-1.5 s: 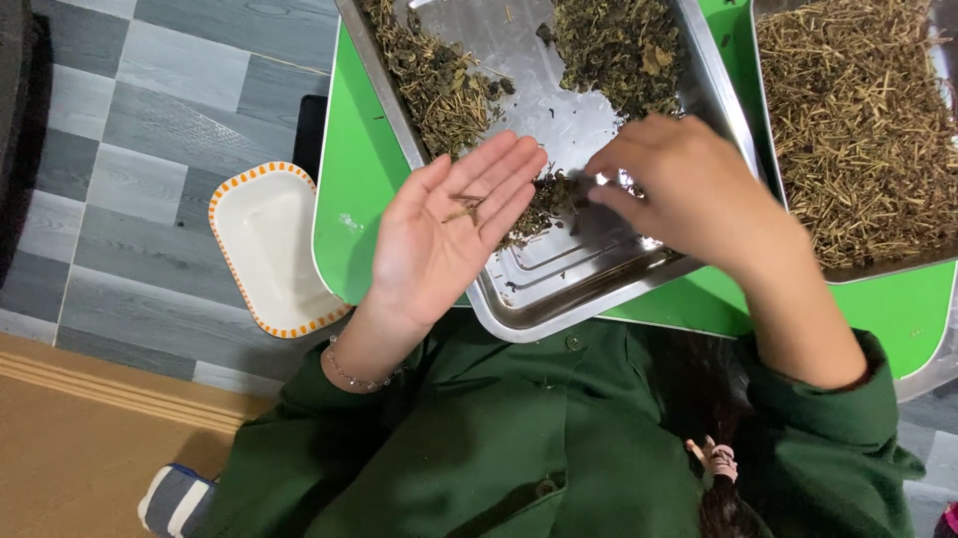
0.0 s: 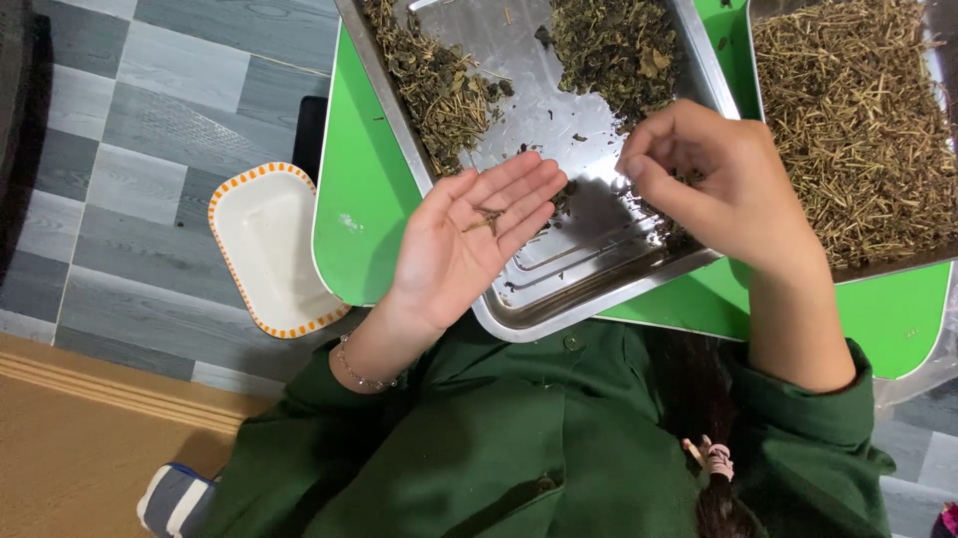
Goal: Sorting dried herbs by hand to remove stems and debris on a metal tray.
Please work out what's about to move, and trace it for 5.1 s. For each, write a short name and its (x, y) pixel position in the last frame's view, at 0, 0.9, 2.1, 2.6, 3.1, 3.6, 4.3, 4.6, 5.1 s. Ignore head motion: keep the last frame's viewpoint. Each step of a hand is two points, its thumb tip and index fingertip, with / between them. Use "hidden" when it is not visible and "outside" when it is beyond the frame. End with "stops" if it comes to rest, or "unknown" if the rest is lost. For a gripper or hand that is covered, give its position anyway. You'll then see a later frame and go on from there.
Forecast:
small bunch of dried herb stems: (486, 220) (506, 232) (488, 217) (473, 208) (484, 212) (492, 223) (455, 193) stops
left hand: (472, 169)/(535, 158) (503, 185)/(564, 177) (474, 169)/(537, 152) (458, 160)/(522, 142) (471, 167)/(525, 147) (481, 182)/(543, 168) (433, 144)/(497, 117) (433, 149)/(497, 121) (432, 151)/(494, 124)
right hand: (636, 166)/(630, 168) (651, 177)/(643, 176) (596, 185)/(596, 184) (562, 219)/(567, 210) (576, 231)/(588, 206) (568, 223)/(568, 216) (613, 181)/(602, 167) (553, 203)/(554, 193) (563, 191)/(565, 185)

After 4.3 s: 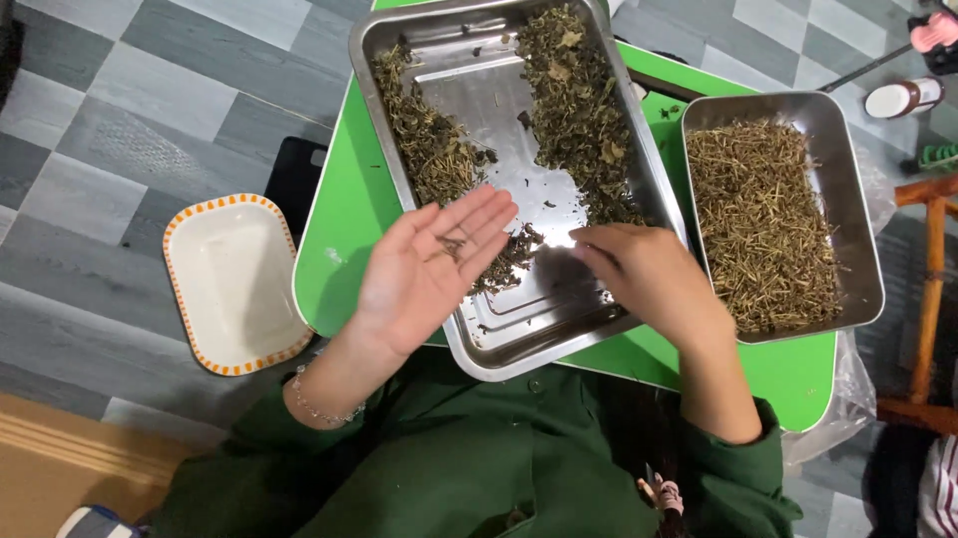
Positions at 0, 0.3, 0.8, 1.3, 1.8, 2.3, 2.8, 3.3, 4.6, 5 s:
small bunch of dried herb stems: (448, 248) (447, 249) (446, 253) (465, 264) (485, 274) (469, 259) (472, 259) stops
left hand: (433, 205)/(489, 188) (433, 209)/(488, 191) (432, 210)/(486, 194) (452, 221)/(507, 208) (472, 230)/(528, 225) (449, 217)/(507, 208) stops
right hand: (581, 252)/(572, 239) (528, 265)/(529, 256) (537, 255)/(539, 250) (557, 267)/(550, 256) (574, 220)/(568, 199) (565, 247)/(559, 232) (563, 246)/(568, 243) (562, 254)/(573, 251) (528, 264)/(533, 256) (525, 294)/(522, 286)

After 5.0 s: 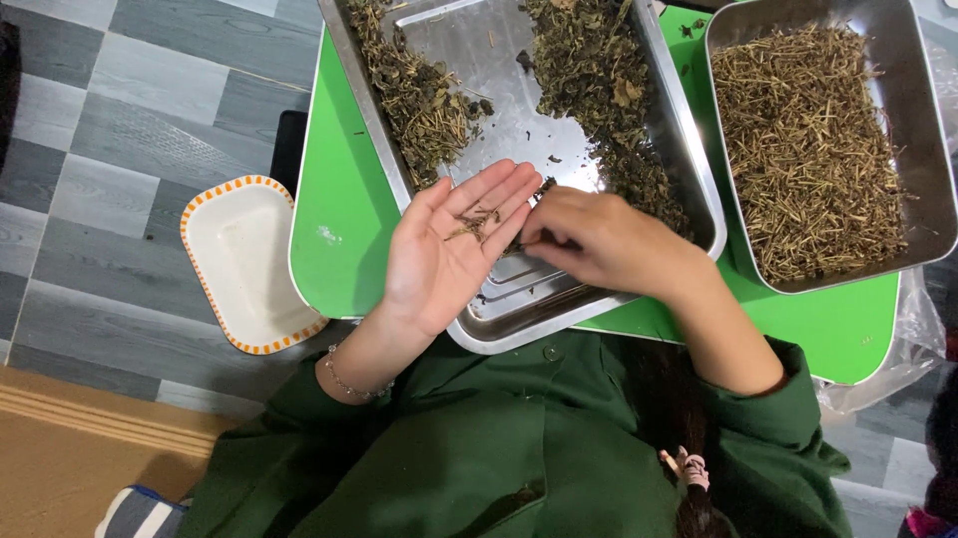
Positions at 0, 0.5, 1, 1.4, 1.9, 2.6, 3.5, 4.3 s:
left hand: (446, 180)/(510, 163) (442, 181)/(507, 163) (455, 187)/(517, 171) (435, 181)/(489, 149) (425, 183)/(477, 149) (430, 182)/(482, 152) (433, 184)/(485, 156) (437, 184)/(491, 160)
right hand: (531, 254)/(526, 245) (518, 251)/(510, 246) (515, 224)/(506, 211) (563, 167)/(567, 140) (540, 225)/(535, 219) (547, 234)/(548, 229) (566, 215)/(574, 206) (575, 190)/(581, 186)

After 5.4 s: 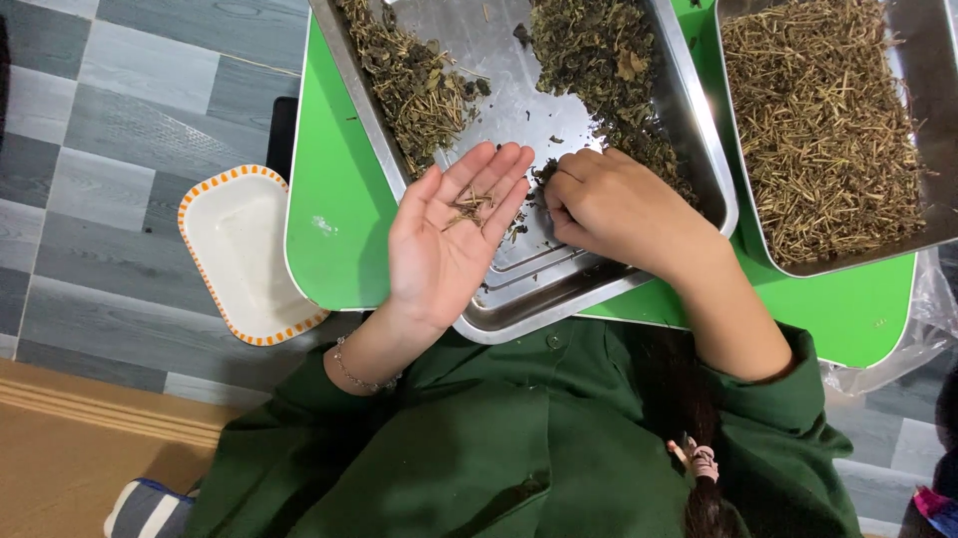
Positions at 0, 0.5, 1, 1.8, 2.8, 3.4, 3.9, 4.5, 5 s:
small bunch of dried herb stems: (469, 206) (496, 220) (484, 214) (486, 215) (456, 201) (472, 206) (467, 206) (474, 208) (485, 214)
left hand: (435, 170)/(491, 145) (468, 178)/(533, 164) (457, 175)/(521, 151) (460, 170)/(520, 150) (417, 169)/(468, 130) (443, 167)/(503, 141) (436, 165)/(494, 139) (445, 168)/(506, 144) (458, 171)/(517, 150)
right hand: (553, 211)/(566, 206) (537, 199)/(542, 192) (544, 259)/(558, 252) (574, 153)/(579, 156) (536, 211)/(544, 208) (553, 190)/(553, 190) (551, 201)/(547, 200) (571, 209)/(567, 207) (571, 147)/(571, 149)

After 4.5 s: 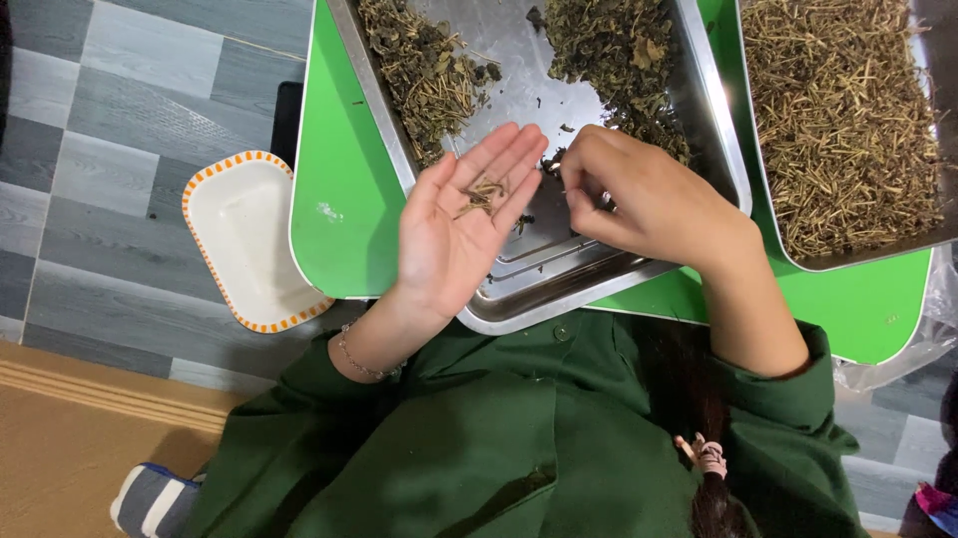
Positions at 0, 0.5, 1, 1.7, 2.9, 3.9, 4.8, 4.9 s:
small bunch of dried herb stems: (482, 196) (492, 202) (467, 190) (470, 191) (453, 185) (472, 188) stops
left hand: (453, 154)/(515, 130) (465, 157)/(527, 136) (430, 158)/(485, 118) (436, 156)/(491, 121) (409, 145)/(470, 107) (441, 144)/(504, 126) stops
right hand: (582, 198)/(577, 196) (583, 133)/(583, 136) (563, 160)/(559, 167) (550, 165)/(562, 170) (531, 163)/(541, 168) (530, 160)/(544, 160) (512, 175)/(527, 179) (514, 170)/(505, 167)

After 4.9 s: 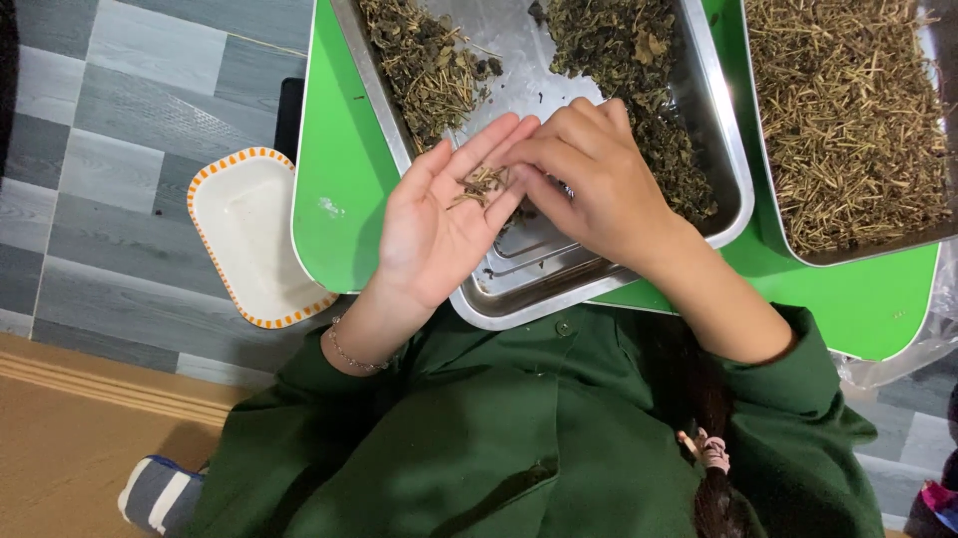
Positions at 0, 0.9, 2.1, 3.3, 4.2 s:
small bunch of dried herb stems: (481, 184) (467, 178) (469, 179) (494, 196) (584, 101)
left hand: (449, 139)/(512, 121) (429, 135)/(489, 107) (431, 136)/(490, 111) (468, 151)/(535, 134) (578, 26)/(662, 25)
right hand: (517, 164)/(508, 161) (580, 191)/(557, 177) (560, 192)/(552, 189) (620, 103)/(610, 101) (569, 186)/(569, 180)

